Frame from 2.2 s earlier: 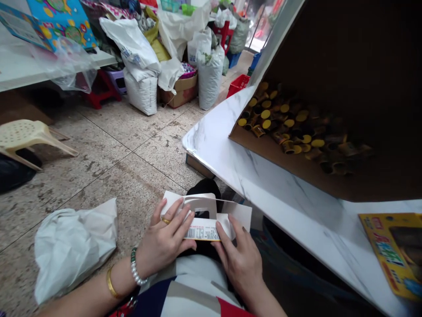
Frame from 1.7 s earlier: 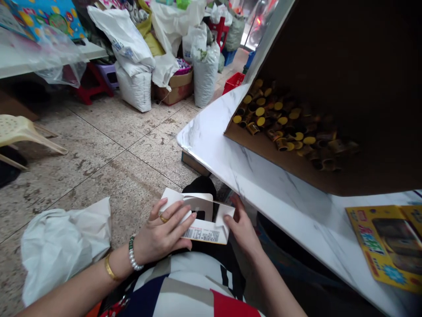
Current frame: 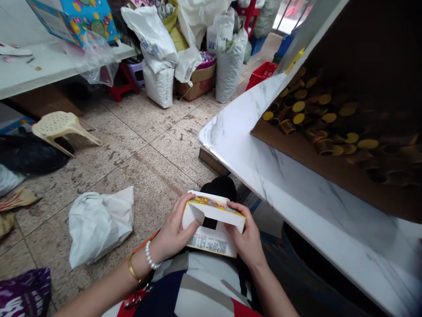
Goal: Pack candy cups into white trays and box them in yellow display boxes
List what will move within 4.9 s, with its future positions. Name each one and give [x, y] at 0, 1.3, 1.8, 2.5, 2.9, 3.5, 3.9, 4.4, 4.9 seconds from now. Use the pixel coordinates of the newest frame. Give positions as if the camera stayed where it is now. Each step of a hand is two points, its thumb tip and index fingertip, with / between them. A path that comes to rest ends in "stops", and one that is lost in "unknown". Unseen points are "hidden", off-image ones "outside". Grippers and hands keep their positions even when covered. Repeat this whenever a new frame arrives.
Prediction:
yellow display box with window: [212, 225] [219, 228] [219, 227] [220, 222] [219, 223] [216, 223] [213, 222] [210, 222] [265, 202]
left hand: [196, 219]/[194, 195] [211, 227]/[209, 215] [207, 226]/[216, 220] [208, 224]/[217, 222] [210, 222]/[214, 221] [208, 221]/[213, 208] [208, 201]/[210, 189] [198, 219]/[192, 192] [208, 244]/[218, 226]
right hand: [227, 220]/[229, 204] [221, 225]/[220, 196] [226, 236]/[225, 200] [228, 221]/[229, 200] [225, 228]/[227, 199] [231, 223]/[225, 201] [223, 224]/[219, 203] [238, 234]/[232, 215] [297, 242]/[335, 167]

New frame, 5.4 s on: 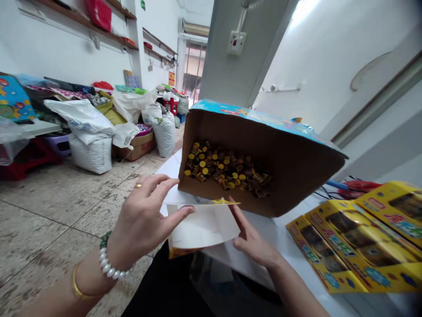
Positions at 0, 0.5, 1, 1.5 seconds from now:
yellow display box with window: [201, 229] [191, 235] [188, 232] [180, 206]
left hand: [189, 206]/[180, 182] [163, 221]/[156, 205] [162, 228]/[175, 220] [154, 202]/[167, 194]
right hand: [228, 236]/[227, 198] [218, 204]/[215, 204] [196, 186]/[187, 190] [223, 174]/[223, 174]

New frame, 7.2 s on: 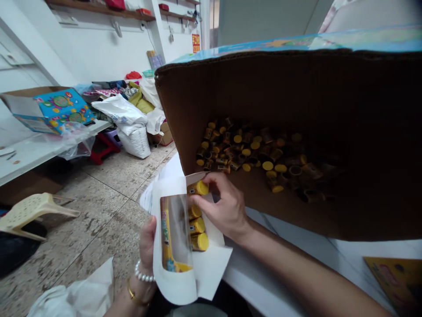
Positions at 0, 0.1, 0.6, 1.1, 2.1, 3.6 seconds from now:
yellow display box with window: [188, 240] [191, 243] [175, 230] [172, 229] [181, 226] [186, 215]
yellow-lidded candy cup: [199, 241] [201, 240] [194, 235] [187, 230] [190, 246] [194, 239]
yellow-lidded candy cup: [196, 226] [199, 225] [191, 221] [183, 217] [191, 228] [194, 224]
yellow-lidded candy cup: [194, 212] [192, 212] [184, 209] [176, 206] [189, 213] [193, 210]
yellow-lidded candy cup: [199, 188] [196, 192] [184, 193] [173, 193] [190, 201] [193, 197]
left hand: [158, 215]/[171, 205] [158, 219]/[171, 208] [152, 221]/[163, 211] [136, 220]/[149, 200] [159, 204]/[183, 198] [162, 199]/[186, 196]
right hand: [194, 195]/[200, 185] [191, 200]/[197, 197] [176, 237]/[172, 216] [225, 172]/[220, 168] [230, 166]/[232, 160] [247, 168]/[253, 174]

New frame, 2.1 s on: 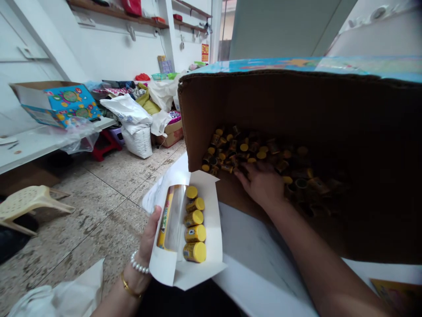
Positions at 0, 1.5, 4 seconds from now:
yellow display box with window: [186, 231] [191, 220] [191, 215]
yellow-lidded candy cup: [195, 253] [199, 246] [201, 240]
yellow-lidded candy cup: [196, 234] [199, 229] [199, 223]
yellow-lidded candy cup: [194, 218] [199, 215] [198, 209]
yellow-lidded candy cup: [196, 205] [199, 202] [197, 197]
right hand: [237, 173]/[238, 167] [253, 177]/[258, 183] [239, 187]/[236, 175]

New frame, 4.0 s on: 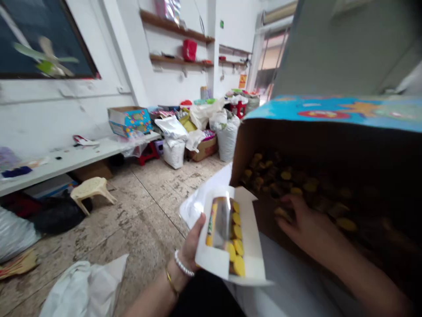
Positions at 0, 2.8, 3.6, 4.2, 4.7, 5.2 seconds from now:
yellow display box with window: [229, 236] [233, 252] [231, 250] [234, 257] [231, 239] [238, 243]
yellow-lidded candy cup: [239, 266] [245, 273] [243, 274] [248, 276] [242, 272] [249, 274]
yellow-lidded candy cup: [237, 247] [244, 253] [243, 254] [249, 257] [245, 255] [251, 256]
yellow-lidded candy cup: [237, 232] [243, 236] [242, 237] [248, 241] [246, 239] [252, 241]
yellow-lidded candy cup: [236, 218] [242, 223] [242, 223] [245, 224] [247, 226] [254, 227]
yellow-lidded candy cup: [235, 207] [241, 210] [240, 210] [244, 212] [248, 214] [254, 215]
yellow-lidded candy cup: [230, 252] [233, 274] [233, 274] [237, 277] [228, 266] [235, 268]
yellow-lidded candy cup: hidden hidden [279, 226] [247, 222] [237, 220] [243, 221]
left hand: [207, 215]/[232, 222] [210, 221]/[235, 220] [207, 220]/[231, 225] [212, 222]/[236, 226] [216, 213]/[241, 218] [224, 216]/[255, 223]

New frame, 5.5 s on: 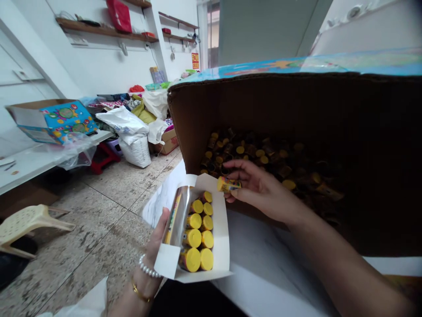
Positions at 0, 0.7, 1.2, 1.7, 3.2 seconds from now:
yellow-lidded candy cup: [228, 186] [246, 211] [251, 239] [207, 194] hidden
left hand: [172, 208]/[197, 204] [171, 211]/[195, 214] [171, 209]/[196, 208] [172, 208]/[198, 206] unknown
right hand: [233, 189]/[225, 166] [237, 186]/[232, 183] [257, 251]/[252, 240] [207, 202]/[206, 186] [217, 207]/[209, 180]

